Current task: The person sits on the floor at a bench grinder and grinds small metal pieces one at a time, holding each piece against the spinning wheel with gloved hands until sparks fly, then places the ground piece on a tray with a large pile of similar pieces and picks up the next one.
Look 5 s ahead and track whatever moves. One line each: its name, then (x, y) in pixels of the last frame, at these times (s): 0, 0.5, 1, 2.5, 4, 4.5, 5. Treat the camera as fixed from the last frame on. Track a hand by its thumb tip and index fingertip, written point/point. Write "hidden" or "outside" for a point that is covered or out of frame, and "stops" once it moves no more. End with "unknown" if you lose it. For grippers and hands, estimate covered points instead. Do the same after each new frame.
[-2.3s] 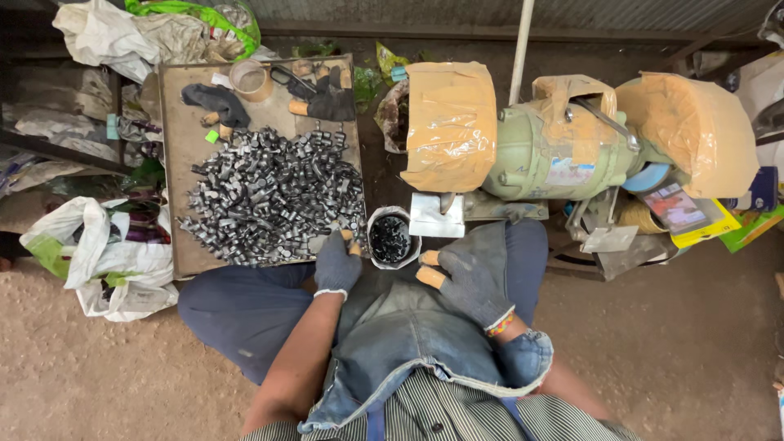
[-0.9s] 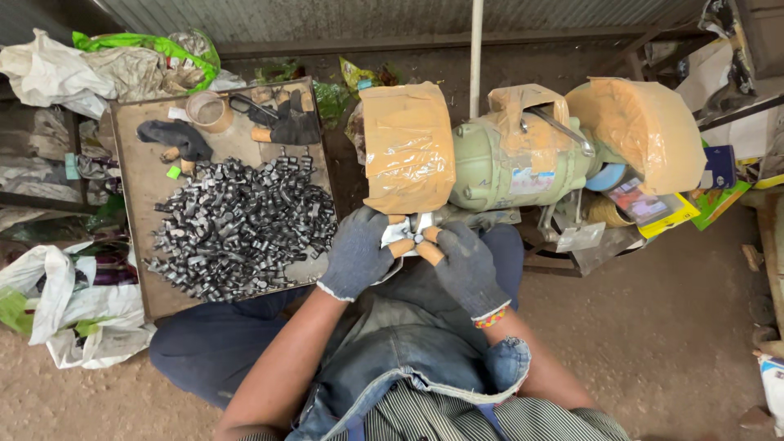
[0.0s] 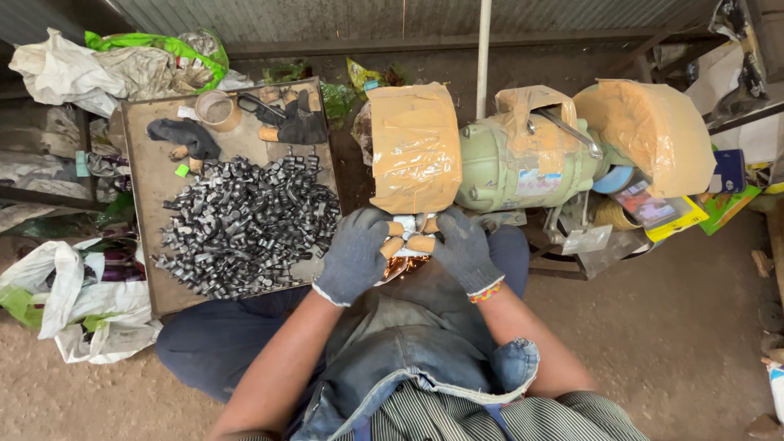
small metal piece: hidden hidden (329, 244) (412, 234) hidden hidden hidden
small metal piece: hidden hidden hidden hidden (409, 255) (419, 234) (414, 231)
left hand: (395, 243)/(397, 230) (376, 278)/(369, 265) (336, 242)/(331, 231) (396, 245)/(394, 232) (400, 268)/(394, 242) (407, 241)/(404, 227) (394, 242)/(397, 227)
right hand: (412, 238)/(428, 227) (414, 297)/(414, 280) (404, 302)/(399, 285) (411, 242)/(427, 229) (417, 267)/(422, 255) (421, 246)/(428, 233) (413, 244)/(428, 228)

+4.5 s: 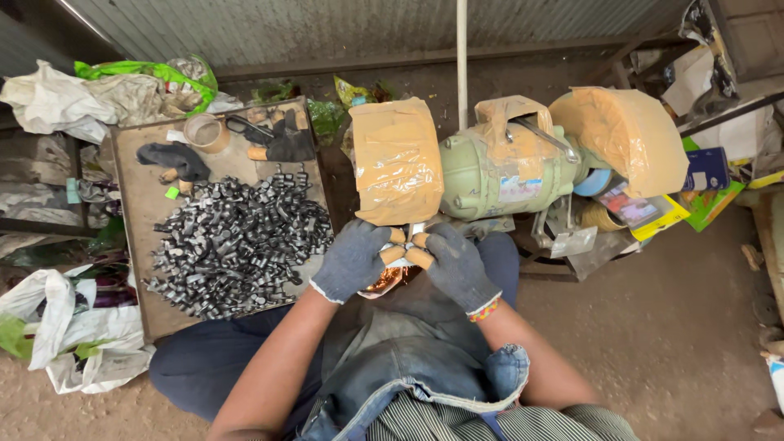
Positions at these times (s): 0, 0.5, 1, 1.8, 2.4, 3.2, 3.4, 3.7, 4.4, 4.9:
small metal piece: (408, 244) (403, 241) (404, 293) hidden hidden hidden hidden hidden hidden hidden
small metal piece: hidden hidden hidden (370, 278) (408, 248) (403, 244) (401, 245) (404, 274) hidden hidden
small metal piece: hidden hidden hidden hidden hidden hidden hidden hidden (326, 269) (406, 249)
left hand: (396, 251)/(393, 238) (384, 252)/(386, 238) (395, 299)/(390, 284) (375, 286)/(365, 268) (402, 256)/(394, 235) (384, 257)/(390, 239) (384, 260)/(387, 245) (397, 291)/(386, 278) (343, 264)/(327, 258) (399, 259)/(387, 237)
right hand: (410, 256)/(417, 242) (403, 254)/(416, 238) (404, 298)/(409, 276) (384, 312)/(382, 280) (413, 261)/(421, 249) (406, 253)/(417, 237) (401, 250)/(418, 236) (405, 284)/(418, 263) (396, 306)/(400, 288) (417, 261)/(422, 248)

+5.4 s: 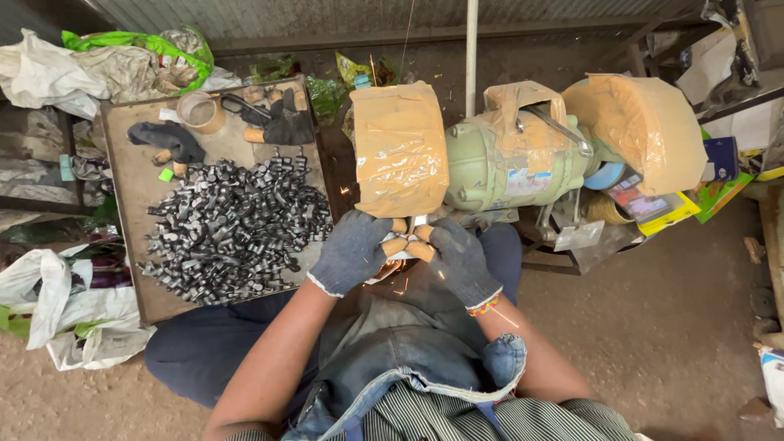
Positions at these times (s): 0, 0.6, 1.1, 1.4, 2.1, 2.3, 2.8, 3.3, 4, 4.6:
small metal piece: (409, 235) (402, 236) (386, 275) hidden hidden hidden hidden hidden hidden hidden
small metal piece: hidden hidden hidden hidden (408, 238) (409, 232) (404, 233) (405, 272) hidden hidden
left hand: (398, 246)/(395, 229) (385, 249)/(386, 233) (378, 281)/(373, 265) (334, 243)/(343, 229) (399, 249)/(390, 225) (405, 242)/(402, 226) (377, 245)/(384, 230) (398, 289)/(395, 273) (336, 254)/(339, 236) (394, 266)/(384, 239)
right hand: (409, 250)/(417, 239) (402, 246)/(417, 230) (402, 285)/(409, 274) (413, 291)/(404, 283) (417, 250)/(426, 239) (411, 247)/(419, 235) (404, 244)/(419, 229) (404, 284)/(414, 261) (401, 301)/(399, 288) (415, 262)/(421, 246)

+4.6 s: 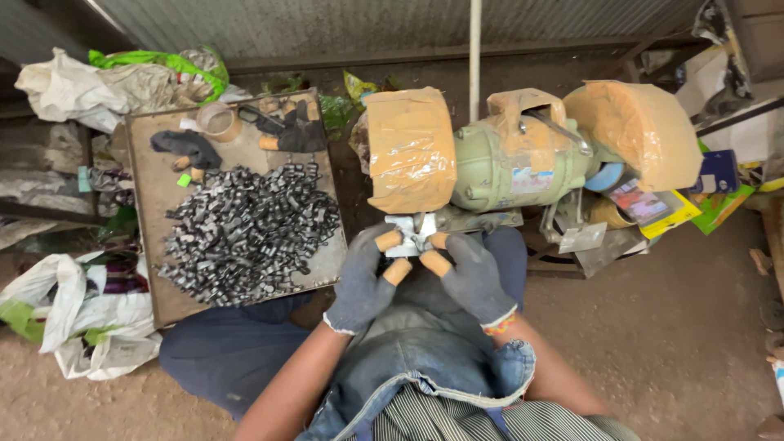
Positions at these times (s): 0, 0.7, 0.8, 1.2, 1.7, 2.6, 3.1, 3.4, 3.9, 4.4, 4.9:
left hand: (405, 262)/(395, 235) (404, 247)/(405, 234) (400, 244)/(400, 231) (391, 253)/(380, 239) (319, 246)/(312, 226) (412, 240)/(407, 223) (396, 244)/(391, 231) (396, 257)/(385, 242) (318, 272)/(320, 262) (319, 276)/(335, 258) (311, 284)/(321, 260)
right hand: (424, 261)/(430, 245) (416, 248)/(423, 231) (414, 245)/(425, 229) (412, 244)/(428, 231) (418, 300)/(406, 290) (424, 245)/(429, 236) (411, 245)/(424, 231) (410, 246)/(428, 230) (410, 293)/(411, 280) (402, 297)/(405, 282) (397, 299)/(402, 284)

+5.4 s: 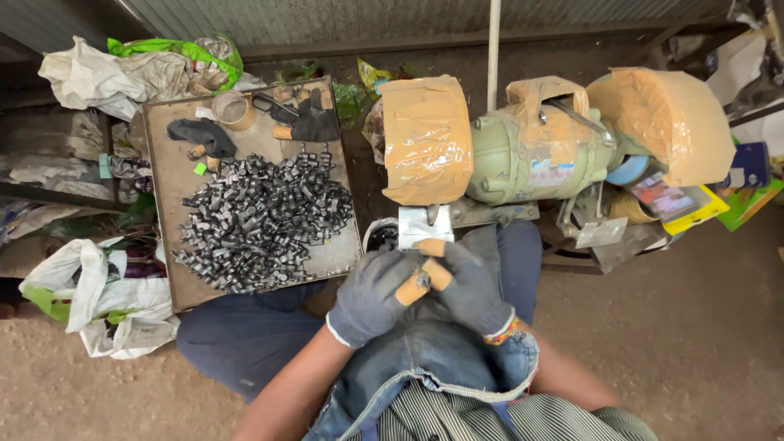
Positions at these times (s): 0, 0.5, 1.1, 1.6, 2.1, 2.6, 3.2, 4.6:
small metal piece: (423, 281) (430, 221) (428, 228) (424, 243) hidden hidden hidden hidden
small metal piece: hidden hidden hidden hidden hidden (417, 282) (431, 228) hidden
left hand: (418, 301)/(418, 272) (422, 231)/(416, 215) (411, 237)/(408, 225) (416, 259)/(404, 242) (321, 259)/(323, 256) (402, 292)/(410, 276) (419, 236)/(419, 224) (327, 245)/(332, 235)
right hand: (418, 279)/(419, 254) (435, 239)/(444, 228) (427, 239)/(440, 222) (427, 253)/(443, 236) (431, 281)/(433, 273) (422, 286)/(420, 269) (434, 239)/(440, 228) (426, 291)/(425, 281)

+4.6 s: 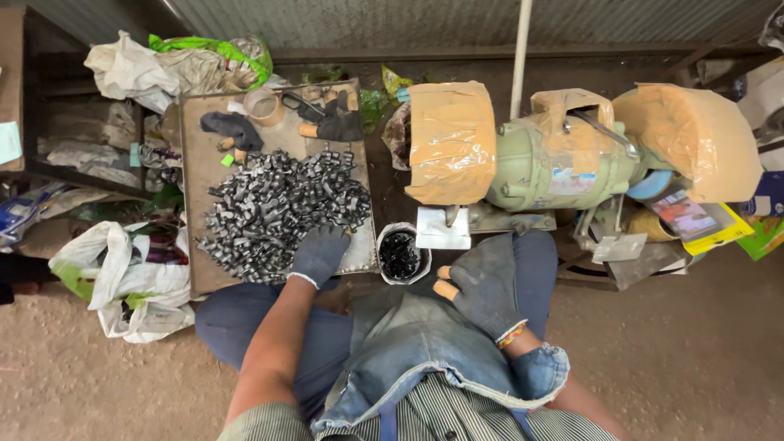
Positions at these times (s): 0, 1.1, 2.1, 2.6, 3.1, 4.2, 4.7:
small metal piece: hidden (449, 230) (441, 255) hidden hidden hidden hidden
small metal piece: hidden hidden hidden hidden (442, 269) (441, 232) hidden
left hand: (345, 242)/(350, 234) (438, 237)/(440, 219) (430, 269)/(427, 255) (327, 244)/(329, 239) (435, 278)/(440, 263) (418, 248)/(416, 226) (369, 271)/(371, 265)
right hand: (439, 294)/(439, 285) (448, 241)/(459, 230) (441, 266)/(453, 246) (439, 286)/(445, 272) (445, 277)/(449, 263) (440, 236)/(460, 224) (442, 286)/(445, 274)

